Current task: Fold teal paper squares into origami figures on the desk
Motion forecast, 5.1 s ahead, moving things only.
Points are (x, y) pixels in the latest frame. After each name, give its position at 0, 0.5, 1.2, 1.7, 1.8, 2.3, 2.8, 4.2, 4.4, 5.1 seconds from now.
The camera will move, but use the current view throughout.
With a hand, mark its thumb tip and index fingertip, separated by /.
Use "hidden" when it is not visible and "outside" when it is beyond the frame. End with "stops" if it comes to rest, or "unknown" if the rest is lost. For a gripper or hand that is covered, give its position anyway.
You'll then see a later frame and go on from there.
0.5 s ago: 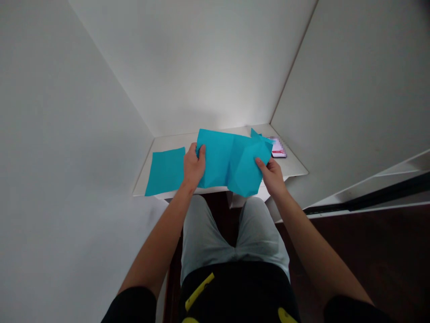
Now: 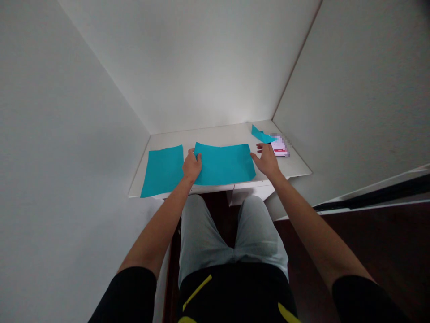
creased teal paper sheet: (225, 165) (224, 164) (225, 165) (222, 168) (223, 168) (222, 167) (224, 166) (214, 147) (184, 149) (167, 168)
left hand: (198, 154)/(194, 150) (223, 170)/(218, 159) (226, 171)/(216, 158) (216, 161)/(202, 153) (214, 161)/(200, 153) (224, 168)/(213, 157) (220, 168)/(208, 158) (186, 157)/(189, 160) (158, 158)/(160, 159) (176, 165)/(169, 156)
right hand: (248, 152)/(254, 146) (221, 171)/(222, 162) (220, 161)/(221, 152) (226, 161)/(233, 148) (226, 161)/(233, 148) (226, 159)/(233, 148) (222, 170)/(221, 160) (256, 155)/(254, 145) (252, 157)/(250, 148) (248, 160)/(246, 154)

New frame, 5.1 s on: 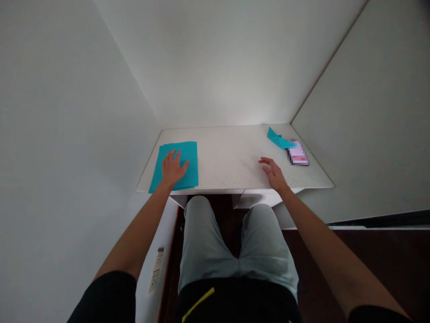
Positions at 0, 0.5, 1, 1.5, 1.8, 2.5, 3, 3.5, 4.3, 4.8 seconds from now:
teal origami paper: (280, 141) (280, 141) (248, 153) (237, 170) (239, 167) stops
left hand: (186, 163)/(179, 153) (193, 165)/(184, 156) (194, 164)/(184, 156) (204, 161)/(195, 153) (233, 171)/(229, 162) (230, 170)/(230, 170) (232, 171)/(232, 170) (232, 172)/(232, 169) (233, 172)/(233, 171) (230, 171)/(231, 167)
right hand: (263, 166)/(261, 159) (266, 153)/(271, 145) (256, 157)/(254, 156) (246, 171)/(240, 170) (245, 170)/(241, 168) (252, 161)/(254, 162) (250, 162)/(255, 162) (248, 162)/(253, 165) (251, 163)/(252, 165) (253, 163)/(253, 165)

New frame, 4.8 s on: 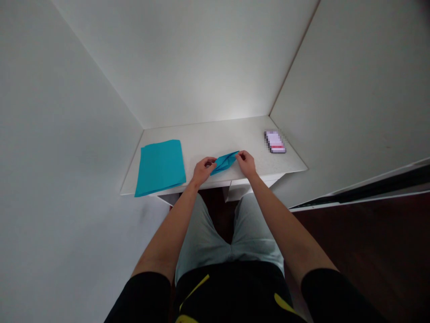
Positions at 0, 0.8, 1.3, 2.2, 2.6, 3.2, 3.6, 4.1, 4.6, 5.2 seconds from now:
teal origami paper: (225, 161) (230, 157) (228, 155) (231, 154) (233, 153) (235, 152) (236, 151) (234, 152) (230, 152) (225, 155)
left hand: (215, 164)/(217, 161) (220, 169)/(219, 162) (217, 164)/(215, 158) (217, 161)/(219, 158) (223, 164)/(223, 158) (227, 162)/(227, 159) (228, 159)/(228, 159) (227, 157)/(228, 160) (230, 153)/(225, 156) (225, 158)/(222, 159)
right hand: (236, 155)/(237, 157) (245, 149)/(244, 156) (246, 148)/(244, 156) (246, 148)/(244, 156) (246, 149)/(244, 156) (248, 149)/(244, 155) (247, 150)/(243, 156) (248, 148)/(245, 155) (246, 149)/(238, 149) (232, 154)/(230, 155)

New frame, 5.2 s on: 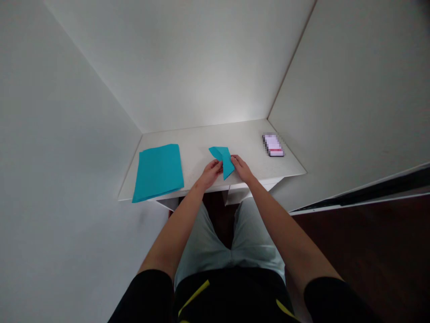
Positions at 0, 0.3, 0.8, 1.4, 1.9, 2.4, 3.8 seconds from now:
teal origami paper: (224, 159) (228, 159) (224, 158) (219, 157) (214, 157) (210, 155) (219, 158)
left hand: (224, 161)/(221, 163) (227, 165)/(224, 166) (221, 160)/(219, 164) (219, 159)/(215, 163) (216, 158)/(214, 159) (216, 155)/(212, 157) (224, 157)/(223, 157)
right hand: (231, 158)/(229, 158) (234, 158)/(233, 155) (234, 158)/(233, 153) (222, 174)/(229, 152) (228, 165)/(228, 156) (227, 163)/(227, 163) (220, 178)/(223, 158)

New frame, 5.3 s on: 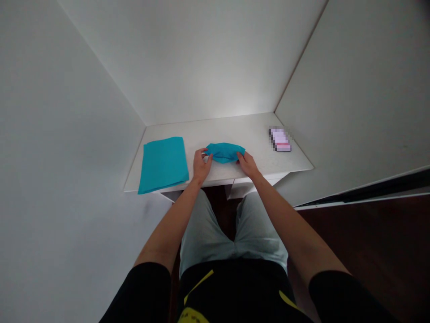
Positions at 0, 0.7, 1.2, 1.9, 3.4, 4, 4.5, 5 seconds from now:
teal origami paper: (224, 153) (226, 154) (227, 153) (226, 153) (228, 151) (225, 156) (222, 160) (220, 164)
left hand: (211, 155)/(207, 149) (210, 150)/(207, 149) (211, 152)/(207, 153) (211, 154)/(204, 158) (216, 154)/(212, 157) (210, 152)/(213, 153) (213, 153)/(216, 154) (213, 152)/(213, 152)
right hand: (237, 151)/(237, 160) (239, 151)/(239, 155) (240, 153)/(240, 152) (243, 150)/(249, 148) (219, 159)/(217, 159) (223, 146)/(225, 146) (219, 139)/(222, 140) (221, 160)/(215, 157)

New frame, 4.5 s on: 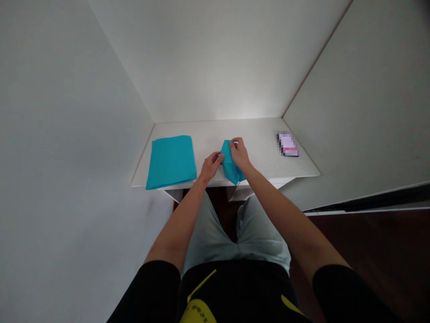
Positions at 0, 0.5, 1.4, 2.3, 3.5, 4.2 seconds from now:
teal origami paper: (230, 161) (228, 165) (227, 164) (235, 164) (238, 162) (239, 164)
left hand: (223, 154)/(224, 155) (222, 152)/(220, 152) (222, 156)/(216, 148) (220, 158)/(216, 149) (243, 168)/(245, 155) (227, 162)/(220, 149)
right hand: (229, 140)/(231, 142) (229, 161)/(223, 157) (222, 171)/(237, 145) (241, 171)/(248, 148) (240, 163)/(238, 153) (232, 161)/(232, 150)

